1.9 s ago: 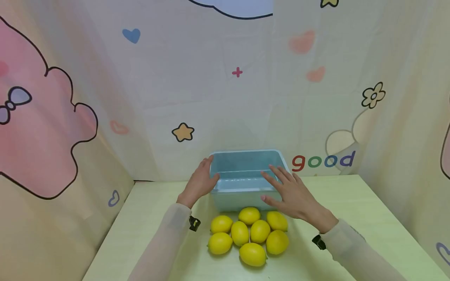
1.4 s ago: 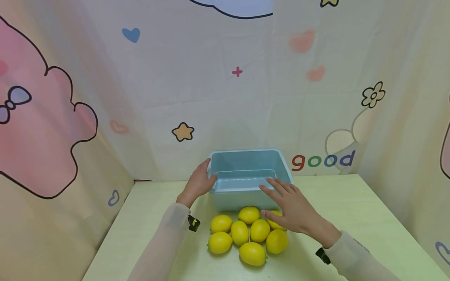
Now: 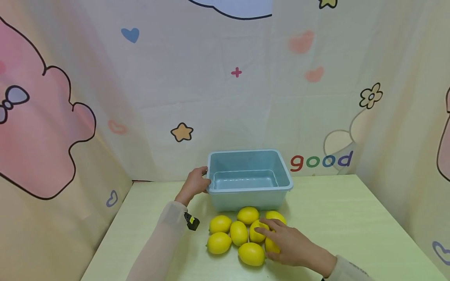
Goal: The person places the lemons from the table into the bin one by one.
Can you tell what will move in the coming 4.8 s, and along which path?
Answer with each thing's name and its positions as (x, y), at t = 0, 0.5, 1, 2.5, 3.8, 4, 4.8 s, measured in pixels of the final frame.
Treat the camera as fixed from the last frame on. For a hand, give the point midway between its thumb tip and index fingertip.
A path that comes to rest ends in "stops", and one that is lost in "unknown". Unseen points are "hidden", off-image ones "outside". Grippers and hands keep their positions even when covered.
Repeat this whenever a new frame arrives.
yellow lemon: (274, 244) (274, 244) (274, 245) (279, 246) (276, 218) (276, 210) (266, 186)
right hand: (260, 236) (265, 236) (267, 241) (272, 244) (268, 215) (269, 209) (260, 186)

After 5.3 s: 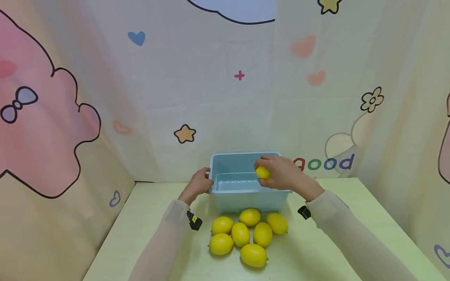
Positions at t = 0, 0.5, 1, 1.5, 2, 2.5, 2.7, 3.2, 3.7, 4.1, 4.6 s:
yellow lemon: (264, 173) (258, 161) (256, 155) (259, 155) (258, 161) (259, 167) (260, 168) (259, 170) (258, 185) stops
right hand: (258, 174) (253, 164) (254, 159) (255, 159) (253, 165) (256, 171) (256, 173) (256, 174) (255, 171) stops

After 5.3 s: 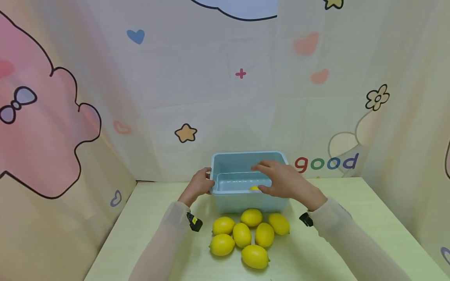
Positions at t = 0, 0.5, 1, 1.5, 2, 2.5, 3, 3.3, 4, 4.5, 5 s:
right hand: (255, 177) (256, 191) (259, 204) (265, 216) (271, 218) (275, 218) (275, 219) (273, 219) (270, 222) stops

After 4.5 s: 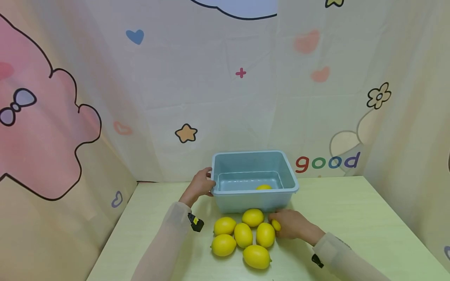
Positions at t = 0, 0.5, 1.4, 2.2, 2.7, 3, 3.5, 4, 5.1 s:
yellow lemon: (277, 225) (278, 225) (278, 217) (278, 200) (277, 181) (275, 170) (268, 158) (266, 150) (259, 152)
right hand: (274, 224) (273, 223) (272, 215) (271, 198) (269, 181) (266, 171) (261, 159) (260, 153) (255, 157)

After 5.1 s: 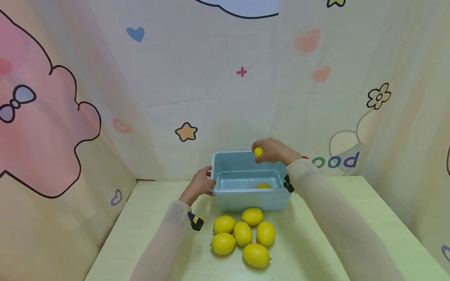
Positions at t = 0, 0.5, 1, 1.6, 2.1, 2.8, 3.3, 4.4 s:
yellow lemon: (260, 151) (265, 160) (268, 167) (261, 186) stops
right hand: (255, 156) (257, 162) (259, 167) (257, 167) (254, 164) (253, 164) (253, 171) (256, 196)

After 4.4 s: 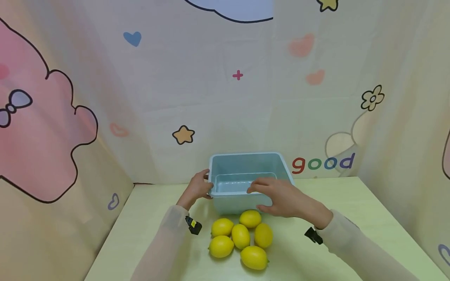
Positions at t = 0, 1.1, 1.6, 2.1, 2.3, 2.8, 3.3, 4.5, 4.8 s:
yellow lemon: (264, 236) (264, 236) (264, 236) (264, 236) (264, 236) (263, 236) (269, 245) (270, 243) (271, 238)
right hand: (253, 198) (258, 223) (262, 229) (263, 237) (262, 238) (260, 235) (263, 244) (267, 240) (267, 235)

